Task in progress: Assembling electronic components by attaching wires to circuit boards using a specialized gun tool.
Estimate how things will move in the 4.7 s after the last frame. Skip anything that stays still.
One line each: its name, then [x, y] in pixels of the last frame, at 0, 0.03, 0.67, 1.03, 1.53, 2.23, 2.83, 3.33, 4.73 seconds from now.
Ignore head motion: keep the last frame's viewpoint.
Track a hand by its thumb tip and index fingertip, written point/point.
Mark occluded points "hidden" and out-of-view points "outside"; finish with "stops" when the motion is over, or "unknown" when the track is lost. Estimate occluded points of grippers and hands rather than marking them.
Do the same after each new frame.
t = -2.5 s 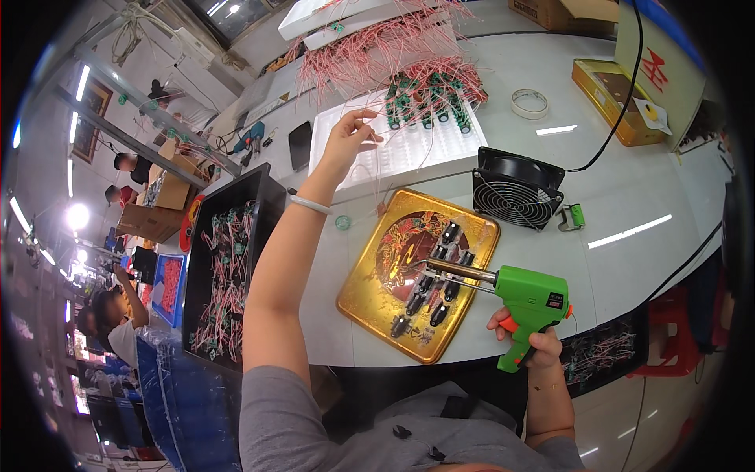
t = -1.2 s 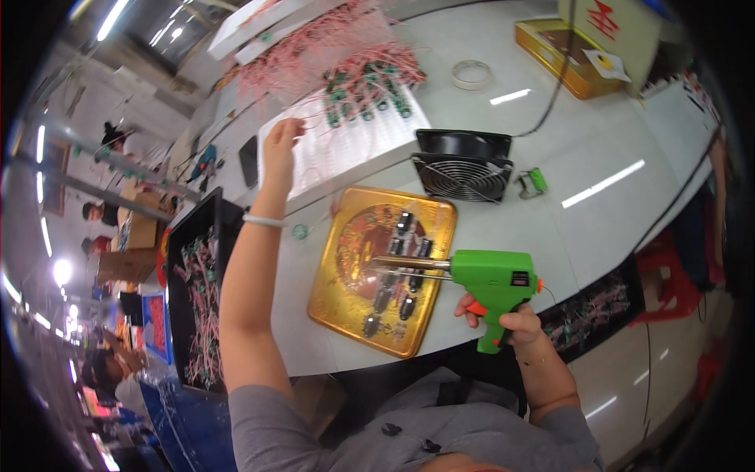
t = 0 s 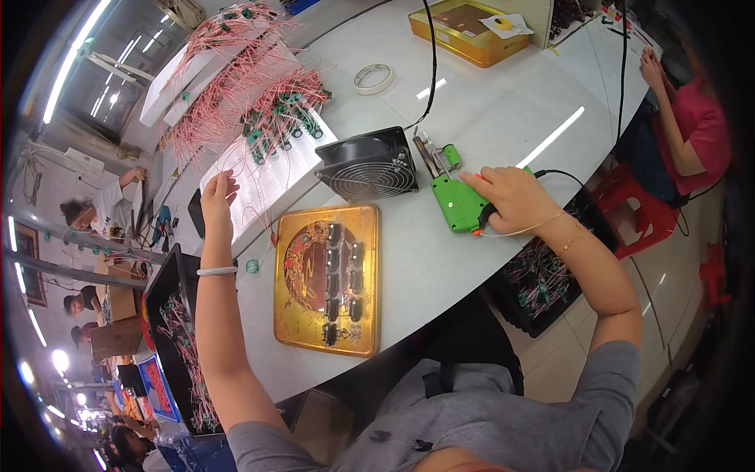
green soldering gun: [458, 203] [458, 199] [462, 173] stops
green circuit board assembly with red and white wires: [272, 235] [272, 234] [275, 238] [276, 237] [275, 236] [278, 235] [286, 232] stops
left hand: [223, 175]/[231, 174] [222, 175]/[231, 174] [231, 179]/[237, 175] [230, 170]/[239, 163] [230, 167]/[240, 157] [236, 159]/[242, 154] [229, 169]/[241, 164] [243, 165]/[249, 156] [252, 160]/[256, 156]
right hand: [498, 209]/[471, 177] [497, 205]/[471, 174] [512, 291]/[509, 261] [289, 156]/[278, 151] [242, 160]/[245, 150] [240, 157]/[244, 148] [239, 129]/[241, 126] [251, 142]/[261, 145] [250, 150]/[260, 153]

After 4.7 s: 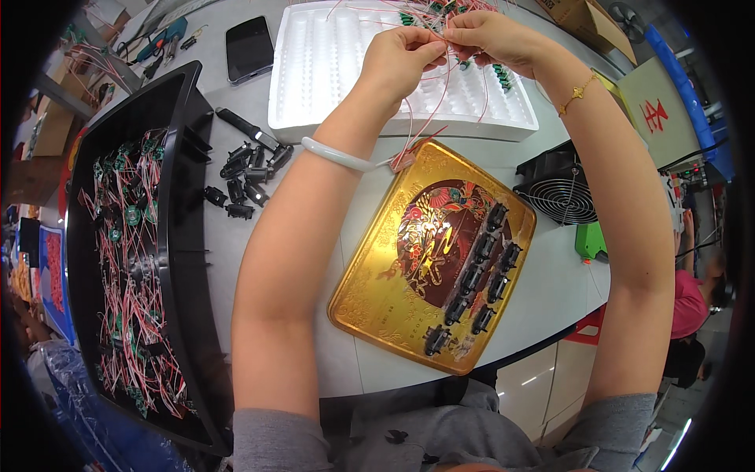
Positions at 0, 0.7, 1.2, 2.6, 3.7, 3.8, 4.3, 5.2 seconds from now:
green soldering gun: [591, 241] [591, 241] [591, 241] [591, 241] [591, 241] [591, 241] [583, 230] [636, 370]
green circuit board assembly with red and white wires: [403, 158] [383, 164] [372, 162] [511, 461] [404, 465] [407, 452] [355, 445] [435, 362]
left hand: [442, 45]/[443, 45] [350, 25]/[354, 30] [318, 38]/[320, 47] outside/[505, 467] outside outside [332, 439]/[335, 436] [431, 372]/[423, 373]
right hand: [441, 33]/[452, 49] [470, 12]/[466, 22] [412, 147]/[406, 134] outside/[493, 426] [565, 289]/[584, 292] [596, 294]/[617, 303] [592, 253]/[600, 214] [602, 373]/[628, 330]

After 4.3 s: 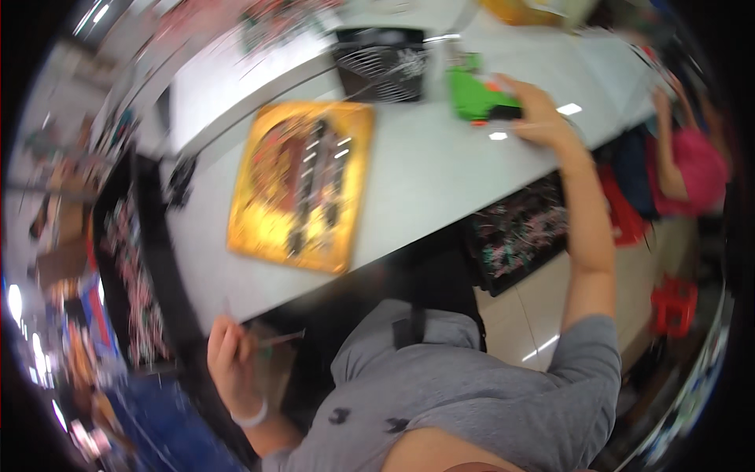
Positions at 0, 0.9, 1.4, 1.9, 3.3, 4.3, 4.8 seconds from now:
green soldering gun: [474, 97] [567, 210] [479, 244] [445, 253] [431, 261] [416, 261] [415, 258]
green circuit board assembly with red and white wires: [257, 343] [302, 256] [279, 259] [296, 257] [278, 260] stops
left hand: [229, 329]/[238, 332] [300, 265]/[298, 269] [293, 248]/[293, 248] [291, 265]/[286, 257] [291, 245]/[288, 246] stops
right hand: [521, 121]/[500, 75] [550, 244]/[568, 174] [491, 291]/[470, 240] [454, 297]/[432, 246] [439, 301]/[416, 259] [422, 298]/[411, 274] [420, 296]/[413, 277]

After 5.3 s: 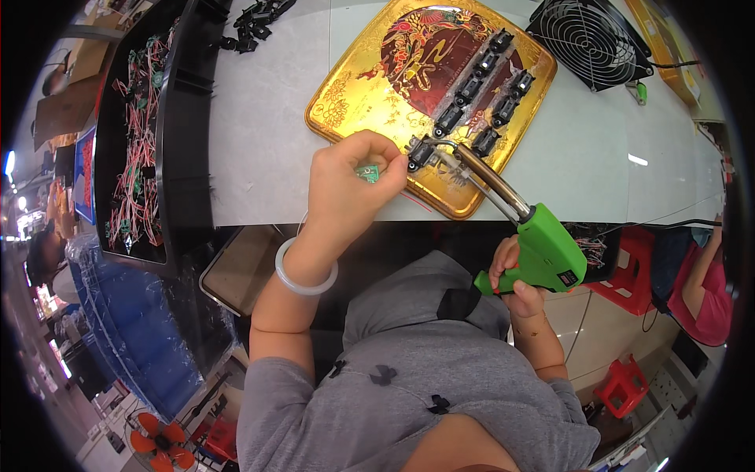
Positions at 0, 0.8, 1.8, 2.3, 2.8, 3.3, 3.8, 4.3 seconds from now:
green soldering gun: [546, 250] [570, 253] [579, 252] [579, 240] [572, 243] stops
green circuit board assembly with red and white wires: [368, 173] [367, 173] [389, 163] [386, 158] [383, 152] [395, 151] [383, 157] [352, 149]
left hand: [401, 163]/[394, 161] [400, 163]/[394, 161] [415, 161]/[407, 153] [401, 182]/[396, 169] [381, 178]/[380, 171] [382, 177]/[383, 170] [385, 181]/[389, 175] [391, 173]/[388, 177]
right hand: [518, 286]/[507, 265] [545, 294]/[526, 250] [556, 291]/[540, 241] [557, 282]/[542, 229] [551, 289]/[528, 240] [551, 289]/[525, 240] [552, 289]/[524, 239] [563, 292]/[527, 231]

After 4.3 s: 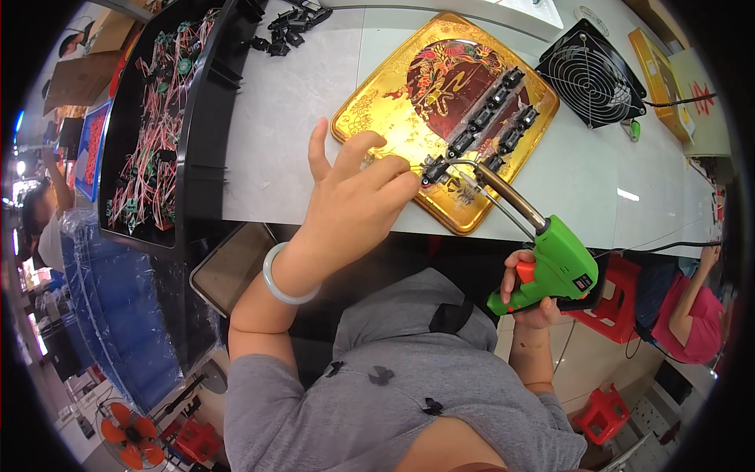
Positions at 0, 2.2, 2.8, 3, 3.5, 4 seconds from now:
green soldering gun: [562, 260] [554, 252] [553, 260] [553, 261] [601, 236] [599, 198]
right hand: [551, 306]/[520, 251] [552, 293]/[518, 280] [544, 302]/[516, 286] [543, 304]/[515, 286] [596, 279]/[566, 225] [597, 243]/[564, 193]

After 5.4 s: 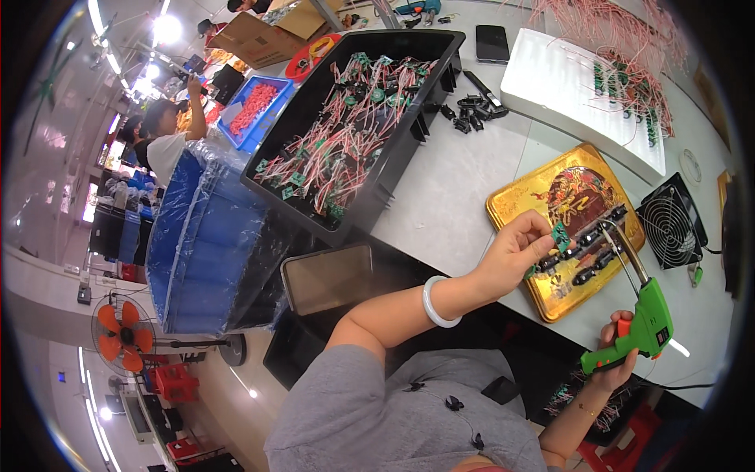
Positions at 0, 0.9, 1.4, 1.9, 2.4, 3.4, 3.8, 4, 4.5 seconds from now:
green soldering gun: [646, 321] [646, 317] [646, 322] [639, 317] [632, 319] [623, 318] [625, 315] stops
green circuit board assembly with red and white wires: [558, 237] [525, 230] [296, 102] hidden hidden hidden hidden hidden hidden
green circuit board assembly with red and white wires: hidden hidden hidden hidden hidden [606, 64] [578, 51] [589, 25] outside
left hand: [552, 243]/[549, 243] [514, 225]/[520, 221] [290, 100]/[302, 98] [355, 44]/[360, 37] [603, 69]/[603, 68] [603, 68]/[598, 62] [576, 54]/[573, 56] [587, 31]/[584, 30] outside
right hand: [637, 354]/[630, 315] [637, 350]/[626, 310] [636, 355]/[627, 318] [633, 352]/[621, 312] [620, 353]/[616, 310] [605, 351]/[614, 305] [608, 348]/[613, 306] stops

